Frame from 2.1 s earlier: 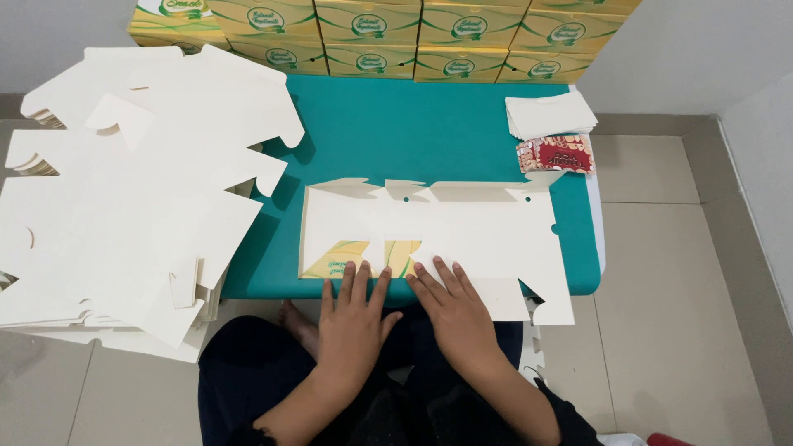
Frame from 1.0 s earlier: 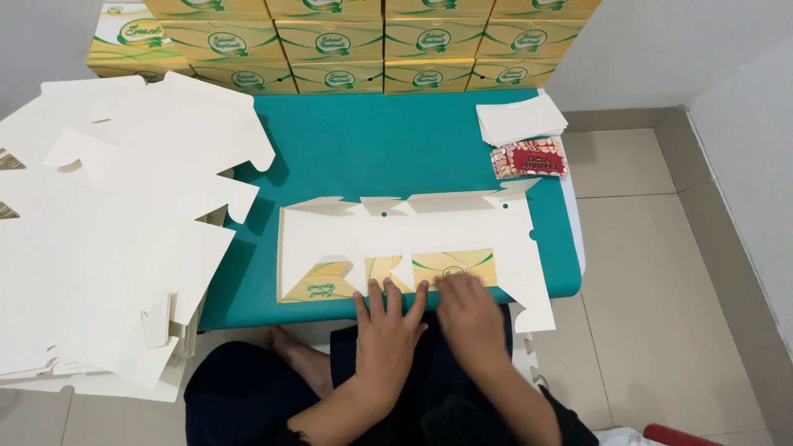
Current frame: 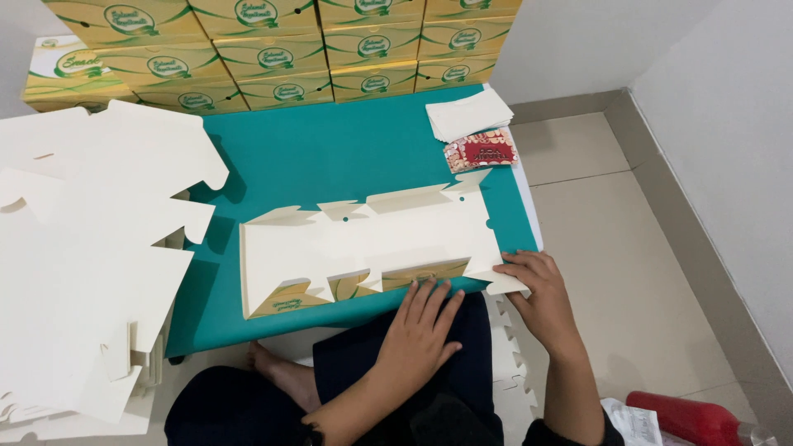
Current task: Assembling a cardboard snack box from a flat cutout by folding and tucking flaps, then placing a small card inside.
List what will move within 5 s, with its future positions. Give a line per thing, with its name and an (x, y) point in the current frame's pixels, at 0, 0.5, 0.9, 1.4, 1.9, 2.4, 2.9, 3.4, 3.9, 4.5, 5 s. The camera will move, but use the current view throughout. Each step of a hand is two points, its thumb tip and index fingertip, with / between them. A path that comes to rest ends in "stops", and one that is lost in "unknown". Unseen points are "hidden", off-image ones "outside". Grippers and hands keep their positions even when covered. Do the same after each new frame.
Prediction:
yellow and white cardboard snack box: (372, 245) (376, 248) (374, 250) (363, 215) (341, 213) (337, 212) (332, 217) (330, 215) (336, 205) (348, 203) (347, 200)
left hand: (461, 348)/(458, 290) (475, 324)/(467, 278) (469, 343)/(464, 288) (378, 255)/(380, 243) (397, 241)/(391, 235) (397, 242)/(391, 236) (395, 243)/(390, 237) (319, 282)/(295, 259) (359, 244)/(356, 246) (381, 239)/(379, 239) (378, 239)/(375, 242)
right hand: (499, 294)/(495, 267) (494, 276)/(509, 251) (503, 280)/(512, 256) (462, 261)/(454, 259) (451, 225)/(445, 219) (436, 226)/(422, 212) (417, 235)/(400, 226) (416, 237)/(412, 228) (414, 236)/(406, 229) (414, 237)/(406, 234) (409, 243)/(404, 233)

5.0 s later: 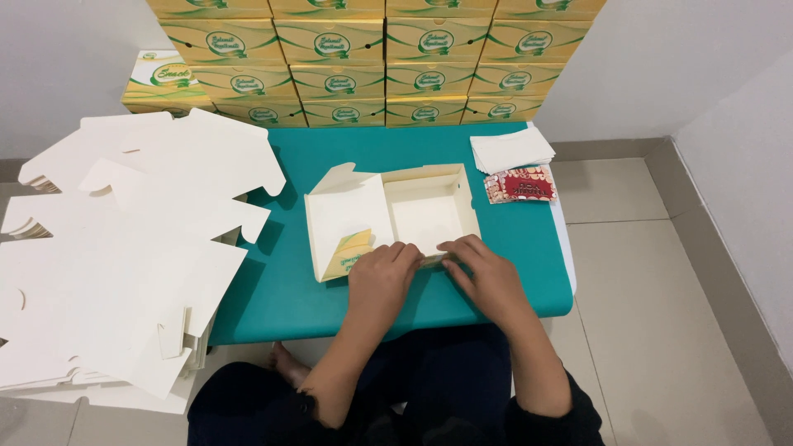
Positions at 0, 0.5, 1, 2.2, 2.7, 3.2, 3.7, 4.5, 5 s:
yellow and white cardboard snack box: (392, 218) (393, 207) (400, 200) (410, 203) (409, 205) (410, 200) (390, 195) (393, 219) (386, 216)
left hand: (419, 256)/(415, 260) (366, 257)/(369, 246) (382, 272)/(387, 251) (376, 265)/(364, 256) (369, 258)/(364, 257) (380, 262)/(374, 258) (398, 269)/(396, 257) (353, 247)/(347, 221) (341, 245)/(334, 221)
right hand: (446, 264)/(441, 253) (486, 247)/(476, 236) (403, 267)/(393, 241) (397, 258)/(388, 247) (393, 264)/(389, 250) (395, 264)/(391, 250) (412, 270)/(413, 242) (441, 233)/(439, 207) (479, 184)/(487, 164)

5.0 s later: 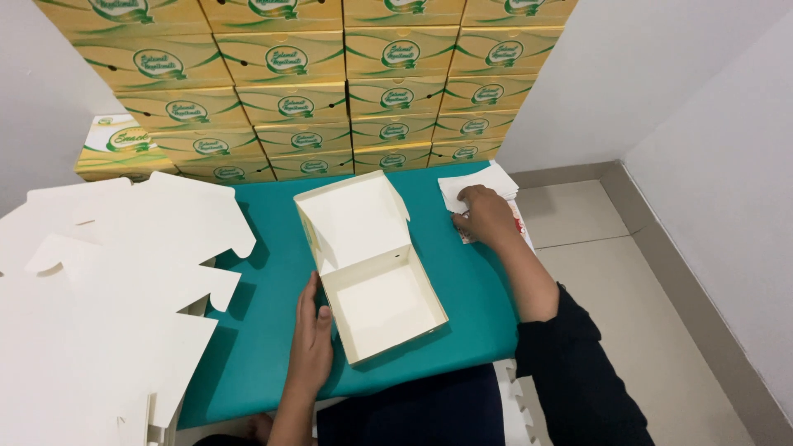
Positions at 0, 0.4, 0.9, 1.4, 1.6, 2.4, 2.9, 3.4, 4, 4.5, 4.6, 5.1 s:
yellow and white cardboard snack box: (368, 266) (363, 262) (370, 262) (365, 262) (365, 258) (370, 265) (370, 264) (370, 260) (365, 253) (363, 261) (365, 260) (372, 233)
white paper napkin: (475, 185) (474, 182) (485, 157) (377, 255) (387, 281) (367, 284) stops
red thank-you card: (515, 225) (515, 225) (515, 225) (515, 225) (515, 225) (487, 224) (505, 217) (500, 219) (347, 299) (331, 333) stops
left hand: (324, 303)/(316, 276) (317, 304)/(308, 276) (328, 300)/(315, 272) (341, 303)/(317, 269) (334, 305)/(318, 271) (331, 299)/(320, 266) (332, 300)/(320, 270) (331, 300)/(321, 268) (330, 300)/(318, 266) (327, 299)/(315, 266) (326, 298)/(313, 265) (310, 237)/(313, 211)
right hand: (458, 220)/(463, 199) (464, 205)/(461, 205) (511, 151)/(511, 147) (402, 256)/(403, 253) (354, 303)/(354, 296) (498, 239)/(495, 219) (489, 238)/(492, 219) (492, 233)/(491, 225) (400, 289)/(395, 275) (392, 298)/(385, 284) (404, 276)/(408, 271) (428, 198)/(423, 178)

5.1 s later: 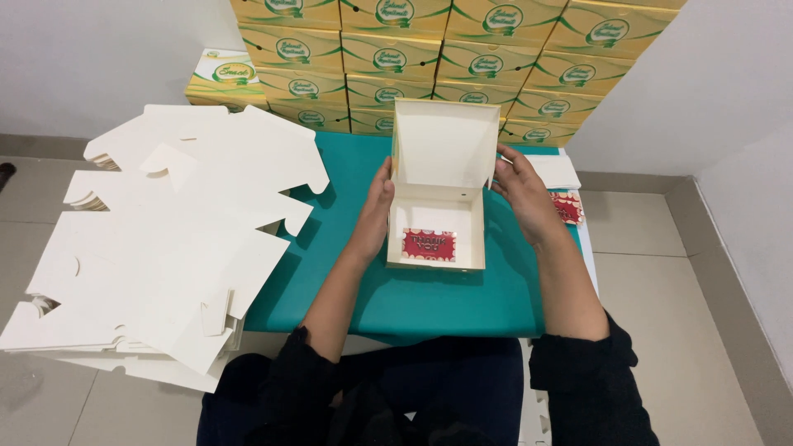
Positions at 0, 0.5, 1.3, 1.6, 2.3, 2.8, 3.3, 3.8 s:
yellow and white cardboard snack box: (440, 190) (442, 217) (440, 221) (439, 220) (440, 219) (440, 219) (438, 220) (444, 210)
left hand: (389, 179)/(387, 160) (404, 203)/(391, 174) (394, 208)/(391, 178) (391, 207)/(389, 178) (397, 206)/(390, 178) (397, 206)/(390, 177) (393, 211)/(393, 174) (395, 220)/(407, 183)
right hand: (502, 165)/(497, 147) (490, 208)/(492, 173) (487, 222)/(491, 187) (489, 220)/(491, 187) (486, 221)/(491, 189) (487, 221)/(493, 188) (483, 221)/(487, 185) (494, 215)/(486, 186)

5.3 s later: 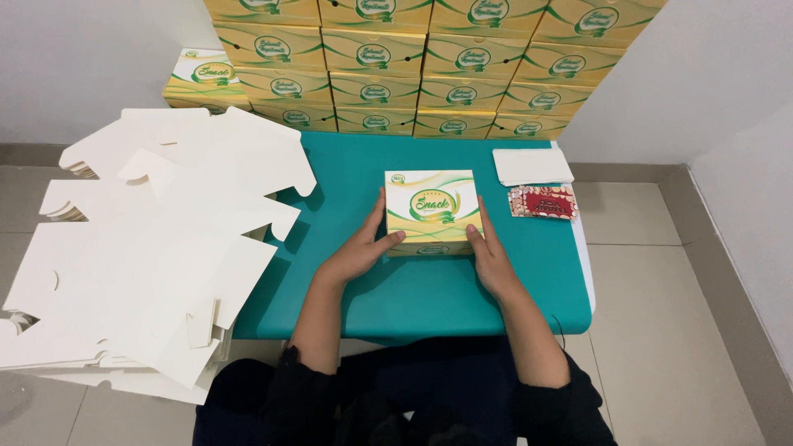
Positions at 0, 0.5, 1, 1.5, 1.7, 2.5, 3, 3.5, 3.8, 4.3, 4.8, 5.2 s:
yellow and white cardboard snack box: (431, 211) (368, 188) (146, 105) (189, 64) (198, 54) (200, 62) stops
flat white cardboard box cutout: (169, 240) (169, 240) (169, 240) (169, 240) (169, 240) (143, 243) (164, 248) (169, 248) (165, 241) (179, 245) (159, 239) (161, 228)
left hand: (407, 230)/(384, 190) (348, 238)/(298, 191) (119, 150)/(74, 111) (159, 98)/(128, 72) (173, 96)/(142, 67) (84, 265)/(65, 260) (66, 272)/(50, 263) (73, 273)/(60, 268) (61, 283)/(60, 278) (70, 296)/(64, 275) (57, 307)/(40, 274) (118, 301)/(89, 277)
right hand: (471, 223)/(478, 199) (431, 227)/(430, 194) (214, 154)/(209, 111) (212, 116)/(218, 85) (220, 116)/(229, 86) (267, 212)/(284, 226) (288, 204)/(284, 208) (281, 210)/(281, 211) (280, 197)/(277, 200) (262, 242)/(269, 237) (255, 246)/(255, 230) (264, 253)/(251, 234)

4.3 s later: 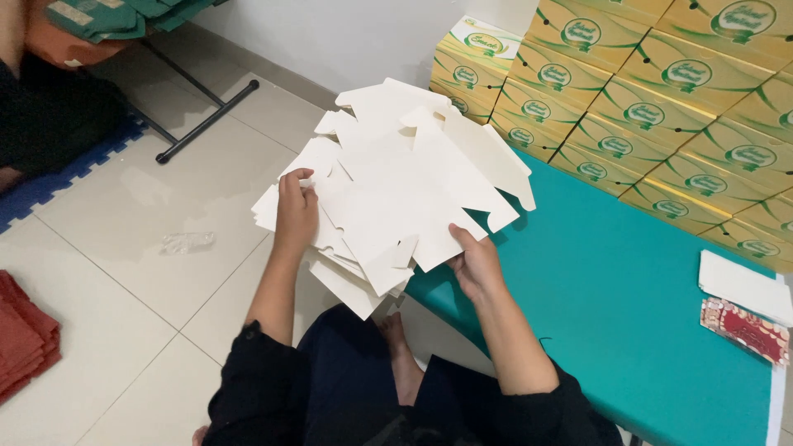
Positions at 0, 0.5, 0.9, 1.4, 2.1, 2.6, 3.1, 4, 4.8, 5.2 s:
flat white cardboard box cutout: (415, 196) (416, 184) (421, 176) (424, 186) (444, 185) (465, 188) (619, 325) (658, 303) (635, 298) (639, 299)
left hand: (308, 192)/(311, 175) (306, 196)/(310, 167) (323, 213)/(316, 184) (382, 272)/(366, 294) (402, 261)/(425, 273) (403, 271)/(416, 267) (530, 397)/(549, 348) (586, 353)/(592, 336) (539, 413)/(560, 338) (535, 391)/(560, 338)
right hand: (455, 226)/(457, 224) (459, 227)/(460, 213) (460, 236)/(455, 215) (462, 234)/(465, 218) (488, 232)/(492, 220) (495, 239)/(501, 229) (664, 372)/(689, 360) (632, 390)/(630, 369) (601, 412)/(649, 391) (542, 383)/(580, 352)

